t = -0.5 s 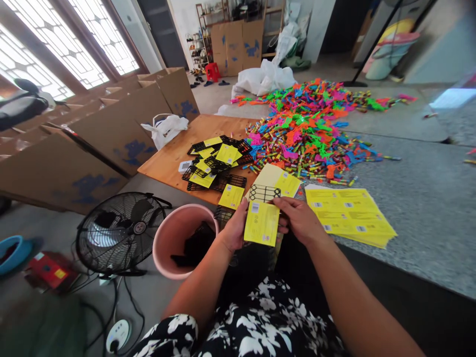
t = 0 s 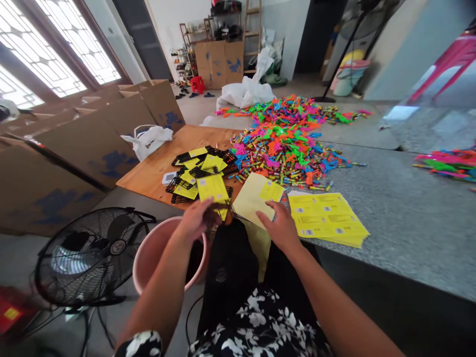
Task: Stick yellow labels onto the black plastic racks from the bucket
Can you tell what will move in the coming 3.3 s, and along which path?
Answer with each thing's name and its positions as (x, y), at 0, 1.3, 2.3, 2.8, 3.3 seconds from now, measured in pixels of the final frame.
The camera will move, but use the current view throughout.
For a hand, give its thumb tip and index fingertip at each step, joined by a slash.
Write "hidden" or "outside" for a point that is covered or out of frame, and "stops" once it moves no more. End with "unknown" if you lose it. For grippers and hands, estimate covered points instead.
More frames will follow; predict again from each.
black plastic rack with yellow label: (213, 193) (185, 212) stops
pale yellow backing sheet: (258, 199) (278, 208) (249, 246) (255, 260) (255, 257)
yellow label: (272, 192) hidden (259, 218) hidden hidden
left hand: (215, 196)/(222, 198) (231, 195)/(231, 195) (240, 238)/(244, 238) (249, 235)/(253, 245) (249, 234)/(256, 250)
right hand: (257, 210)/(262, 203) (300, 217)/(293, 206) (259, 256)/(261, 236) (262, 241)/(257, 238) (262, 245)/(257, 242)

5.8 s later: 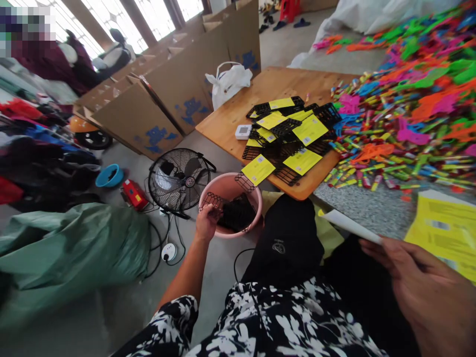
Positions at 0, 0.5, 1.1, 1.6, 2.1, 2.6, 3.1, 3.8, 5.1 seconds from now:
yellow label: (351, 226) (357, 215) (370, 214) (380, 216) (390, 216) (377, 215) (351, 207) (338, 208) (328, 211)
black plastic rack: (213, 205) (256, 195) (311, 216) (299, 224) (307, 220) (322, 219) (320, 215) (322, 213) (328, 211)
left hand: (213, 203)/(217, 206) (261, 190)/(258, 186) (300, 191)/(307, 184) (291, 186)/(307, 174) (289, 178)/(320, 179) (325, 210)/(323, 175) (295, 177)/(325, 174) (294, 176)/(329, 171) (293, 175)/(334, 171)
right hand: (381, 238)/(378, 239) (407, 244)/(396, 236) (430, 252)/(412, 242) (441, 257)/(423, 244) (452, 254)/(433, 244) (435, 256)/(421, 244) (371, 251)/(379, 240) (360, 250)/(364, 239) (337, 245)/(337, 237)

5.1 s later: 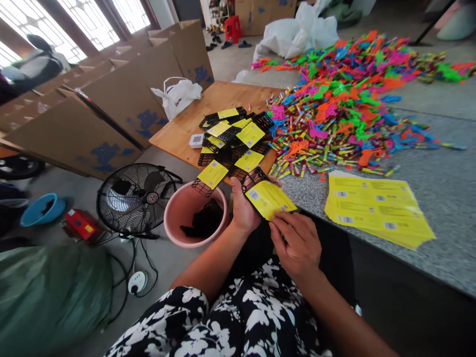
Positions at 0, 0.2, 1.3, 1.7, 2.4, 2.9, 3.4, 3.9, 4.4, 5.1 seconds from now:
black plastic rack with yellow label: (211, 176) (211, 176) (211, 176) (211, 176) (212, 174) (197, 157) (219, 120) (215, 126) stops
yellow label: (270, 200) (268, 201) (264, 210) (257, 192) (240, 146) stops
black plastic rack: (269, 200) (268, 201) (267, 216) (259, 195) (243, 146) stops
sheet of yellow labels: (376, 206) (376, 206) (376, 206) (376, 206) (376, 206) (379, 202) (378, 202) (328, 192) (310, 209) (298, 220)
left hand: (232, 175)/(263, 167) (232, 176)/(262, 167) (247, 172)/(274, 179) (263, 185)/(258, 191) (217, 192)/(207, 171) (188, 171)/(190, 151) (227, 129)/(214, 115) (314, 191)/(322, 187) (287, 202)/(301, 192) (288, 208)/(299, 200)
right hand: (273, 226)/(269, 219) (270, 227)/(268, 221) (286, 234)/(280, 234) (310, 211)/(299, 212) (334, 206)/(348, 200) (345, 207)/(346, 206) (386, 205)/(375, 207) (326, 224)/(324, 212) (316, 213)/(331, 196) (323, 208)/(308, 212)

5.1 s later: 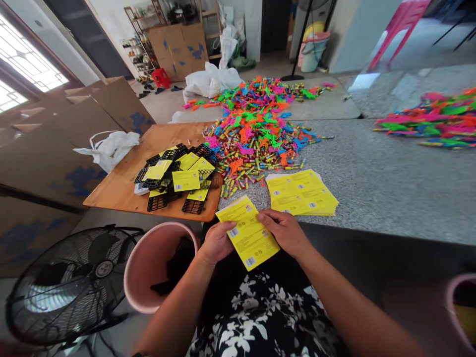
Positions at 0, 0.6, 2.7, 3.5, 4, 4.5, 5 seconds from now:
sheet of yellow labels: (248, 232) (249, 236) (266, 199) stops
yellow label: hidden hidden (245, 247) (219, 238) (206, 230) (203, 224) (204, 228)
black plastic rack: hidden hidden hidden (199, 247) (201, 240) (207, 226) (207, 227)
right hand: (259, 215)/(254, 221) (263, 213)/(262, 217) (248, 232)/(252, 232) (231, 236)/(234, 229) (220, 238)/(220, 228) (215, 236)/(216, 227) (217, 239)/(216, 231)

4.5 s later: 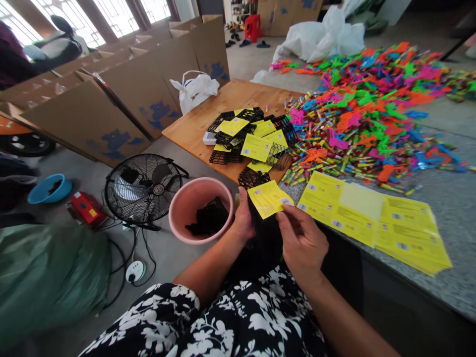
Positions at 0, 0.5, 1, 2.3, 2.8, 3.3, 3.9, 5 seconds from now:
yellow label: (270, 198) (268, 202) (265, 204) (255, 204) (267, 226) (264, 209) (269, 208) (293, 88)
black plastic rack: (262, 200) (262, 201) (261, 202) (253, 204) (267, 223) (264, 213) (268, 213) (290, 90)
left hand: (241, 187)/(272, 186) (241, 187)/(273, 188) (239, 185)/(273, 189) (236, 183)/(264, 186) (260, 193)/(278, 206) (252, 183)/(274, 191) (265, 189)/(279, 191) unknown
right hand: (280, 216)/(282, 207) (278, 219)/(279, 211) (274, 222)/(275, 214) (252, 246)/(251, 223) (276, 205)/(298, 183) unknown

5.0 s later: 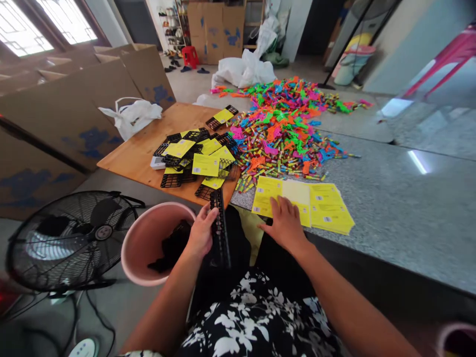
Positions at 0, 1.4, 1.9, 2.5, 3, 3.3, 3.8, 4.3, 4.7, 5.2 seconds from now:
sheet of yellow labels: (282, 200) (284, 237) (282, 230) (280, 233) (281, 234) (281, 235) (281, 230) (288, 212) (323, 199) (310, 215)
black plastic rack: hidden (260, 233) (260, 231) (258, 233) (259, 234) (260, 231) (262, 229) (260, 208) (267, 181) (300, 205)
yellow label: hidden hidden (285, 203) (279, 207) (280, 213) (285, 211) (289, 209) (306, 200) (365, 194) (321, 197)
right hand: (261, 217)/(269, 199) (274, 207)/(275, 201) (276, 207)/(280, 199) (288, 204)/(281, 204) (286, 201)/(279, 204) (278, 209)/(280, 201) (287, 206)/(285, 201) (319, 195)/(316, 201) (382, 193)/(379, 202) (334, 190)/(332, 197)

